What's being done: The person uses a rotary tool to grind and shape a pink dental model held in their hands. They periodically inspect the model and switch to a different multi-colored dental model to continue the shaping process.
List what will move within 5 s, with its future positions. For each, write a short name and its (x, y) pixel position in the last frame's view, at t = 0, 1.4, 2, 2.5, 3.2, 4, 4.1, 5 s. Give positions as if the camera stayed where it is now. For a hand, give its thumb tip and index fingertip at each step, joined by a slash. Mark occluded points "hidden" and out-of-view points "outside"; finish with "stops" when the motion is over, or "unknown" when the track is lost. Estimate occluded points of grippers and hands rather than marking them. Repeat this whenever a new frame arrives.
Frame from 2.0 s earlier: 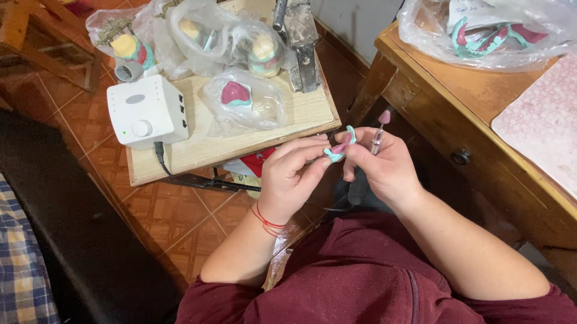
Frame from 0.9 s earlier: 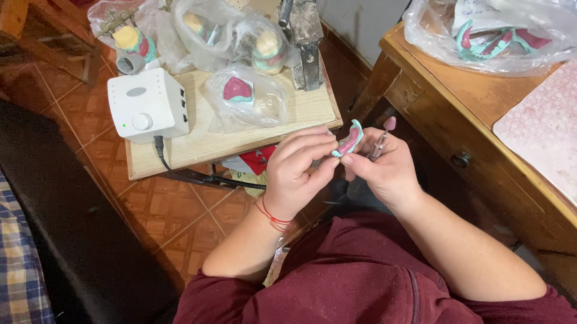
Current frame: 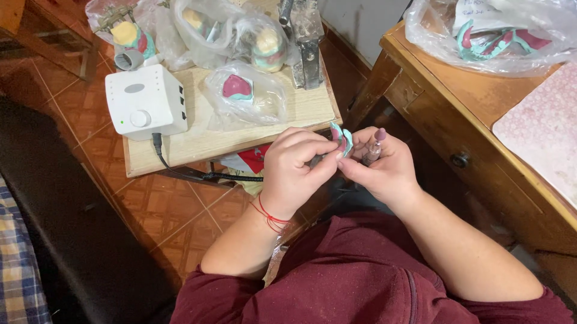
pink horseshoe-shaped dental plate: (341, 142) (349, 141) (350, 145) (349, 147) (351, 144) (351, 146) (351, 146) (285, 163)
teal horseshoe-shaped dental mold: (346, 142) (353, 145) (353, 148) (352, 150) (353, 148) (353, 148) (353, 148) (323, 154)
rotary handpiece with pink grinding bit: (373, 151) (379, 147) (384, 150) (386, 150) (387, 149) (388, 150) (387, 149) (366, 149)
left hand: (339, 151)/(338, 147) (338, 158)/(338, 145) (340, 157)/(341, 148) (339, 160)/(340, 149) (342, 163)/(343, 144) (341, 161)/(342, 146) (342, 161)/(343, 146) (286, 147)/(297, 154)
right hand: (336, 158)/(346, 150) (340, 159)/(346, 128) (343, 160)/(357, 120) (342, 166)/(358, 124) (343, 162)/(359, 119) (343, 164)/(358, 123) (343, 164)/(359, 122) (328, 166)/(335, 127)

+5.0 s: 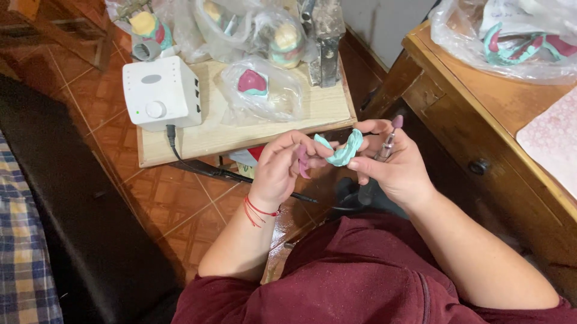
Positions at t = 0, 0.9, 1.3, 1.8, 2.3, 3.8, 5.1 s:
pink horseshoe-shaped dental plate: (302, 161) (298, 125) (336, 146) (343, 144) (342, 163) (344, 157) (340, 158)
teal horseshoe-shaped dental mold: (343, 154) (283, 101) stops
rotary handpiece with pink grinding bit: (385, 151) (377, 152) (392, 158) (388, 159) (367, 167) (373, 167) (378, 167)
left hand: (304, 145)/(315, 153) (285, 117)/(289, 111) (334, 155)/(343, 148) (360, 166)/(349, 113) (362, 187)/(359, 132) (364, 185)/(361, 125) (357, 183)/(357, 124)
right hand: (344, 166)/(354, 126) (349, 153)/(349, 142) (357, 161)/(353, 161) (359, 157)/(361, 166) (351, 175)/(357, 176) (362, 164)/(363, 182) (353, 167)/(377, 173)

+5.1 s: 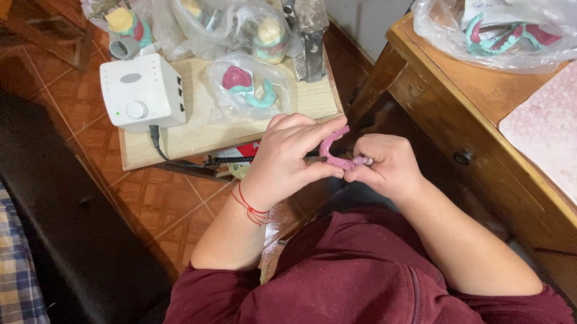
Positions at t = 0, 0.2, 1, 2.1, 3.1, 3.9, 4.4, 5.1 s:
pink horseshoe-shaped dental plate: (326, 153) (328, 154) (339, 152) (350, 164) (350, 163) (350, 163) (353, 166) (354, 157)
rotary handpiece with pink grinding bit: (366, 161) (365, 161) (387, 148) (372, 157) (374, 157) (374, 158) (369, 158) (391, 143)
left hand: (344, 177)/(343, 118) (346, 179)/(346, 120) (336, 154)/(340, 121) (344, 170)/(350, 162) (342, 166)/(350, 160) (343, 164)/(349, 159) (348, 170)/(351, 164) (353, 170)/(352, 155)
right hand: (341, 162)/(365, 167) (339, 163)/(366, 166) (357, 146)/(357, 158) (350, 165)/(359, 164) (348, 161)/(367, 159) (347, 158)/(363, 160) (347, 165)/(362, 166) (363, 143)/(361, 160)

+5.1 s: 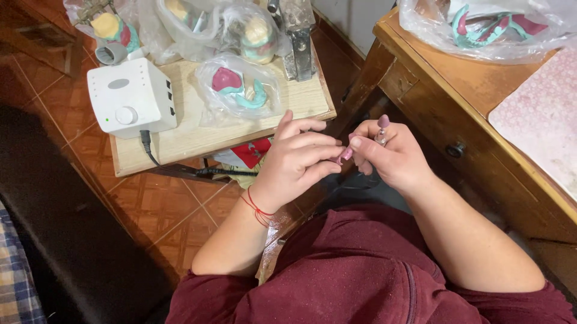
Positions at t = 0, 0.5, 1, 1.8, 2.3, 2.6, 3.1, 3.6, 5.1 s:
pink horseshoe-shaped dental plate: (344, 155) (341, 142) (343, 144) (344, 147) (347, 152) (346, 151) (345, 151) (343, 164) (340, 157)
rotary handpiece with pink grinding bit: (380, 139) (352, 156) (352, 159) (350, 163) (357, 163) (356, 162) (353, 165) (361, 155) (369, 150)
left hand: (343, 168)/(342, 152) (340, 162)/(337, 155) (339, 164)/(340, 156) (339, 168)/(341, 159) (341, 172)/(344, 165) (340, 170)/(344, 162) (338, 170)/(344, 162) (337, 172)/(337, 171) (334, 175)/(334, 172)
right hand: (352, 140)/(352, 157) (329, 163)/(345, 163) (331, 167)/(344, 163) (328, 165)/(341, 167) (333, 175)/(342, 164) (334, 175)/(341, 162) (329, 173)/(339, 163) (337, 171)/(350, 162) (344, 152)/(360, 160)

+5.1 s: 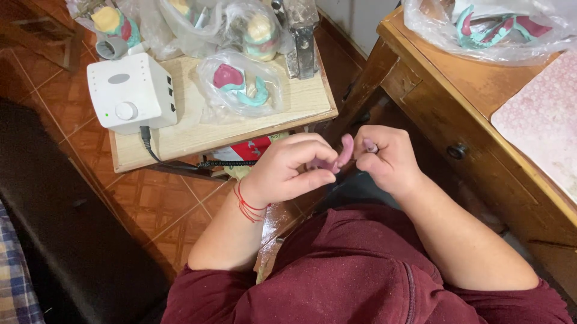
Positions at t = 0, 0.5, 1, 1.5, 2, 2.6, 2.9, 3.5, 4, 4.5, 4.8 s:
pink horseshoe-shaped dental plate: (343, 156) (346, 147) (345, 145) (345, 142) (337, 145) (337, 145) (341, 147) (337, 141) stops
rotary handpiece with pink grinding bit: (371, 148) (359, 158) (359, 156) (354, 156) (353, 156) (351, 160) (354, 161) (356, 158) (349, 152) stops
left hand: (337, 174)/(336, 170) (345, 165)/(342, 160) (342, 160)/(341, 157) (341, 157)/(340, 155) (334, 161)/(326, 158) (333, 161)/(330, 159) (337, 165)/(340, 161) (333, 155)/(337, 152) (334, 150)/(336, 149) stops
right hand: (347, 151)/(362, 158) (334, 165)/(352, 166) (335, 153)/(356, 164) (335, 155)/(346, 168) (331, 158)/(355, 160) (330, 160)/(350, 164) (327, 162)/(352, 167) (330, 162)/(353, 162) (333, 157)/(342, 175) (333, 154)/(343, 174) (331, 153)/(346, 169)

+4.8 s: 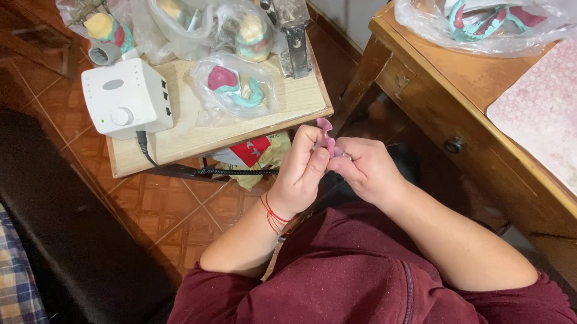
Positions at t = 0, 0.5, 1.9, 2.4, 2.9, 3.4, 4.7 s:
pink horseshoe-shaped dental plate: (328, 139) (327, 138) (334, 134) (324, 152) (325, 163) (327, 168) (331, 155)
rotary handpiece with pink grinding bit: (343, 154) (346, 155) (368, 144) (350, 162) (344, 167) (341, 170) (349, 160)
left hand: (323, 146)/(330, 148) (324, 144)/(330, 147) (317, 143)/(321, 135) (320, 151)/(317, 140) (326, 165)/(320, 158) (329, 172)/(324, 165) (331, 153)/(330, 136)
right hand: (326, 152)/(341, 167) (325, 153)/(346, 164) (336, 147)/(337, 148) (327, 174)/(334, 171) (326, 184)/(337, 177) (331, 193)/(336, 182) (329, 177)/(349, 167)

